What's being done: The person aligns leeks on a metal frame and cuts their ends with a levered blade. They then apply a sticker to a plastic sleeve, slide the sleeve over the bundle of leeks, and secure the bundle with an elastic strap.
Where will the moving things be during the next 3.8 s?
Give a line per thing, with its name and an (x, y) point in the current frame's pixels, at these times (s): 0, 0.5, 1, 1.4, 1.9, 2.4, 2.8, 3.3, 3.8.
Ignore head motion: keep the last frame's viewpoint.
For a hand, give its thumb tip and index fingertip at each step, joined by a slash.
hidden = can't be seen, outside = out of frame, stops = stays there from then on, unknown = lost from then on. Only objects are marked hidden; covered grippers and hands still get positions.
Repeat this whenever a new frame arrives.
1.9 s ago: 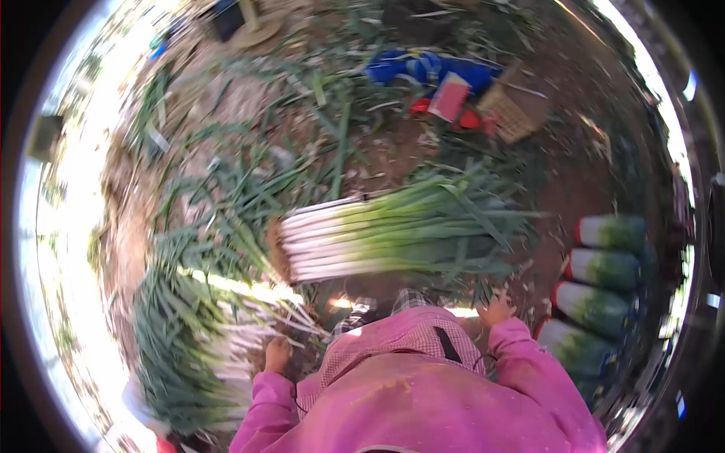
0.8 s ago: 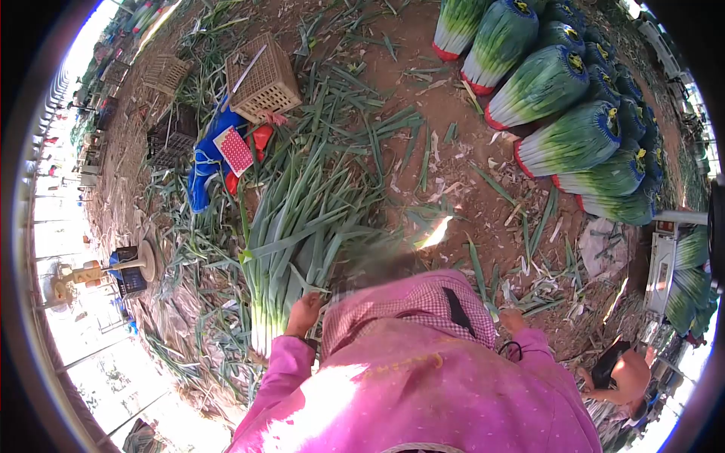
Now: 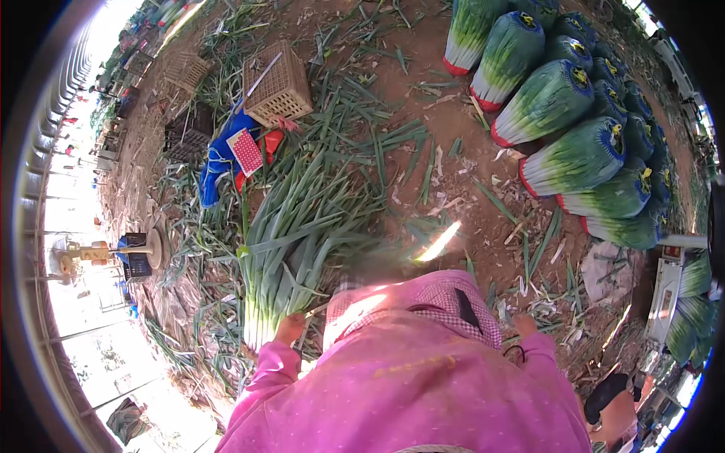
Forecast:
left hand: (301, 320)/(302, 319) (324, 296)/(322, 297) (287, 249)/(288, 249) (301, 293)/(304, 296) (366, 222)/(367, 229) (346, 158)/(345, 164) (316, 214)/(316, 221) (335, 170)/(339, 180) (367, 108)/(369, 117)
right hand: (510, 318)/(513, 319) (499, 265)/(502, 259) (484, 295)/(484, 299) (463, 139)/(464, 139) (540, 127)/(539, 128) (496, 74)/(497, 75) (471, 93)/(475, 98) (385, 19)/(387, 21) outside

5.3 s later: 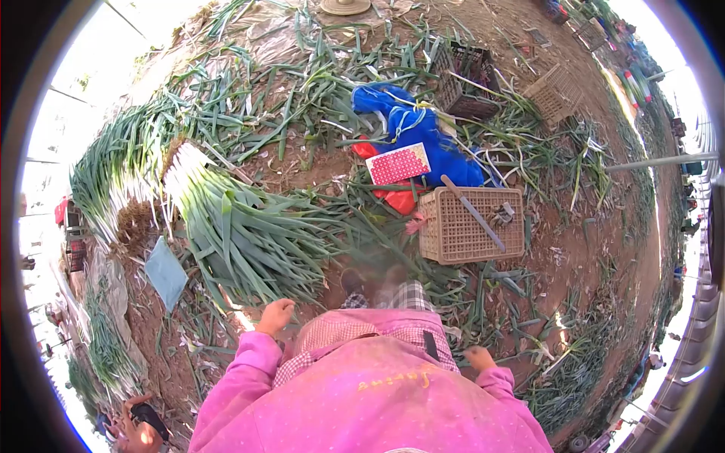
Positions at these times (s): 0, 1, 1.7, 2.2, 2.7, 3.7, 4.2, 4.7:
red plastic sleeve: (365, 151) (365, 151) (362, 142) (373, 169) (373, 159) (404, 179) stops
spare red plastic sleeves: hidden (371, 140) (364, 132) (375, 163) (376, 143) (372, 148) stops
left hand: (291, 308)/(291, 306) (363, 154)/(360, 155) (365, 153)/(364, 151) (371, 158)/(370, 159) (365, 155)/(363, 155) (409, 146)/(407, 141) (407, 126)/(403, 127) (397, 149)/(398, 147)
right hand: (464, 352)/(465, 351) (377, 190)/(374, 189) (378, 175)/(389, 167) (387, 183)/(390, 182) (386, 183)/(386, 184) (400, 182)/(398, 184) (409, 179)/(413, 180) (402, 173)/(404, 172)

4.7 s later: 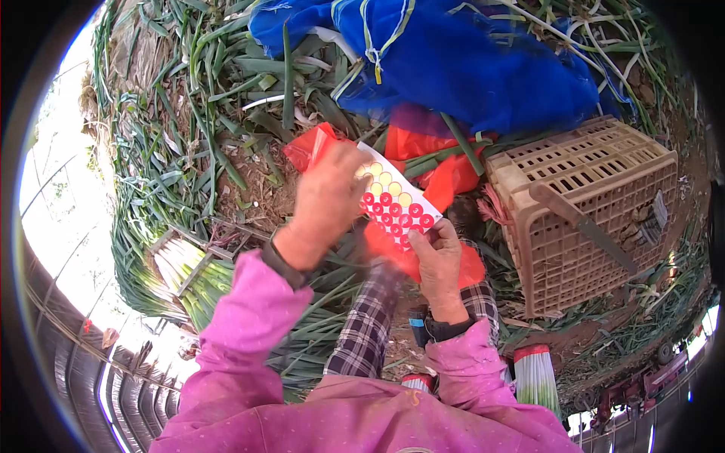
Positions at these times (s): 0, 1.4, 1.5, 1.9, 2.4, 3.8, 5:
red plastic sleeve: (436, 260) (362, 232) (381, 238) (397, 245) (379, 273) outside outside
sheet of round red stickers: (394, 202) (413, 176) (416, 177) (422, 178) (379, 205) (318, 181) (318, 181)
left hand: (367, 179)/(366, 170) (384, 250)/(386, 244) (390, 254)/(393, 246) (385, 254)/(393, 235) (330, 174)/(330, 150) outside (274, 440)/(275, 438)
right hand: (413, 233)/(418, 223) (412, 217)/(408, 216) (414, 216)/(408, 217) (415, 217)/(408, 217) (379, 263)/(372, 247) outside outside/(521, 432)

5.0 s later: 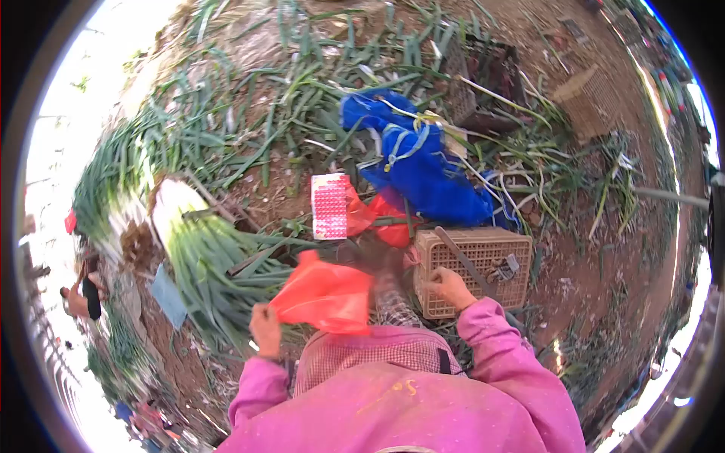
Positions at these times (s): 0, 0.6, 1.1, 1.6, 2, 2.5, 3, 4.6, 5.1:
red plastic sleeve: (325, 297) (292, 302) (287, 343) (285, 352) (278, 364) (245, 434) outside outside outside
blue mesh drawstring bag: (408, 161) (408, 161) (393, 160) (315, 243) (263, 291) (277, 405) outside outside (224, 433)
left hand: (271, 309)/(269, 311) (261, 319)/(261, 318) (349, 246)/(349, 246) (298, 356)/(299, 356) (275, 394)/(275, 392) (253, 452)/(251, 452) outside outside (233, 446)/(234, 444)
right hand: (424, 286)/(433, 282) (389, 269)/(392, 267) (405, 169)/(404, 161) (289, 308)/(284, 305) (318, 291)/(312, 288) (287, 417)/(278, 413) outside outside (194, 403)/(194, 398)

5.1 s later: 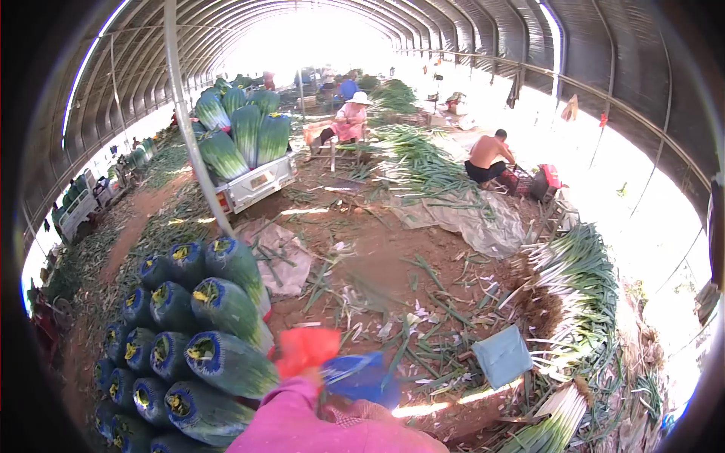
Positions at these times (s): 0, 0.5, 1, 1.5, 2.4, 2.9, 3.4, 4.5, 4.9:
red plastic sleeve: (308, 350) (340, 342) (368, 334) (437, 337) (591, 299) (600, 317) (633, 300) (641, 302) (636, 318)
blue mesh drawstring bag: (362, 378) (376, 373) (388, 368) (456, 353) (594, 320) (608, 319) (535, 357) stops

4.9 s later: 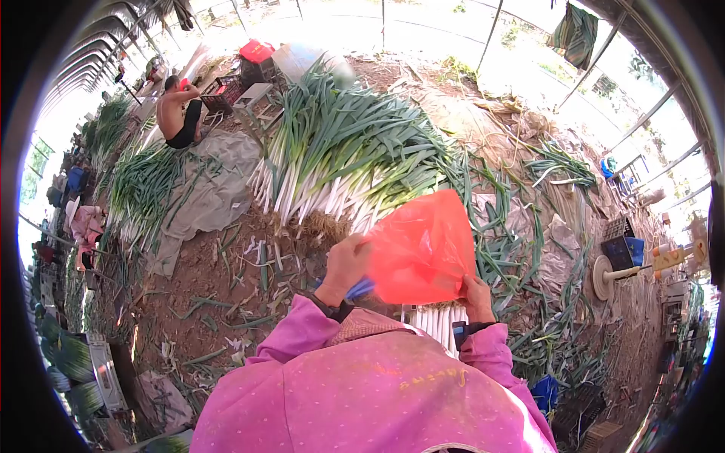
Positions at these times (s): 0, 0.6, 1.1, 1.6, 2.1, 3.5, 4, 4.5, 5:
red plastic sleeve: (421, 251) (395, 242) (502, 286) (486, 426) (455, 415) (477, 367) (457, 320) (433, 314) (435, 314)
bundle of leeks: (435, 326) (435, 326) (435, 326) (435, 326) (445, 344) (446, 339) (441, 357) stops
metal leek frame: hidden hidden hidden hidden (446, 345) (447, 299) (438, 295) stops
left hand: (369, 246)/(367, 244) (432, 297)/(431, 294) (428, 308)/(428, 307) (402, 295)/(397, 295) (427, 290)/(423, 290) (441, 272)/(440, 267) (440, 315)/(445, 318) (420, 288)/(416, 290) (408, 303)/(408, 306)
right hand: (464, 274)/(461, 275) (442, 269)/(432, 267) (509, 314)/(518, 309) (506, 421)/(503, 426) (442, 394)/(451, 398) (448, 362)/(452, 359) (436, 335)/(434, 332) (470, 326)/(468, 330) (458, 299)/(458, 302)

